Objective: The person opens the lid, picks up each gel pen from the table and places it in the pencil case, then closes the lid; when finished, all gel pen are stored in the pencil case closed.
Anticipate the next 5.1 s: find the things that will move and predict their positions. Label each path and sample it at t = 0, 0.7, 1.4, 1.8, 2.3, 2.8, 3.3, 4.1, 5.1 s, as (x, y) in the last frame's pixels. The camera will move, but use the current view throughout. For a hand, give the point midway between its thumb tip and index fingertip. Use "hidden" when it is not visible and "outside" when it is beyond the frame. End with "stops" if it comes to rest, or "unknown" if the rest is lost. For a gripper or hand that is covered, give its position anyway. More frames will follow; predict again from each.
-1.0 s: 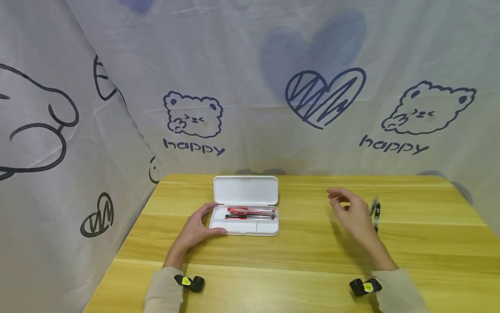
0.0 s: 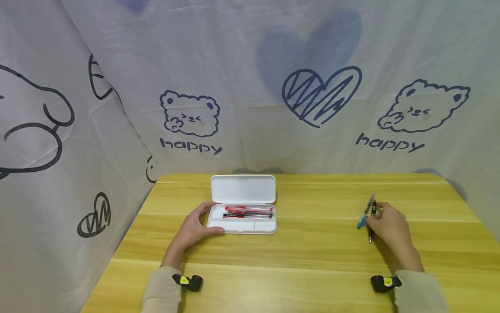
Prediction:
black gel pen: (372, 221) (362, 210) (312, 212) (294, 219) (272, 212) (254, 212) (248, 214) stops
right hand: (366, 208) (354, 204) (307, 208) (288, 214) (269, 209) (254, 208) (246, 209) (246, 207) (316, 192)

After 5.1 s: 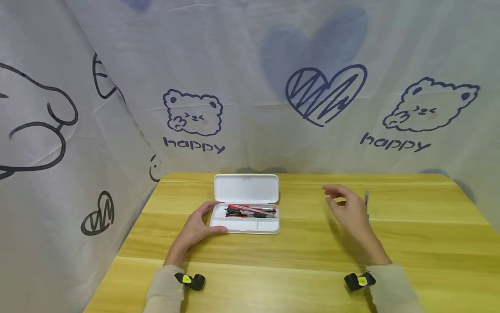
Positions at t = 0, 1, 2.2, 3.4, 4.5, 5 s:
blue gel pen: (366, 206) (366, 208) (317, 201) (271, 203) (255, 207) (253, 207)
right hand: (320, 191) (359, 208) (316, 198) (272, 199) (260, 201) (278, 202)

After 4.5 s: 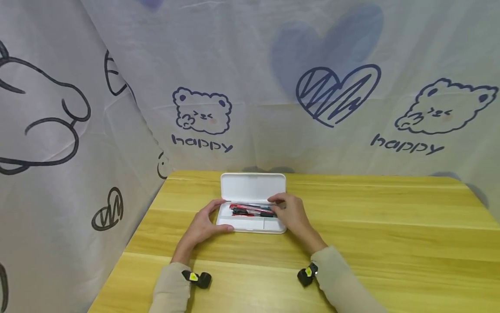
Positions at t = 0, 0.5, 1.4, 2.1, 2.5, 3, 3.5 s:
white plastic pencil case: (252, 205) (252, 205) (251, 209) (250, 215) stops
right hand: (267, 201) (285, 202) (281, 206) (282, 203) (281, 207) stops

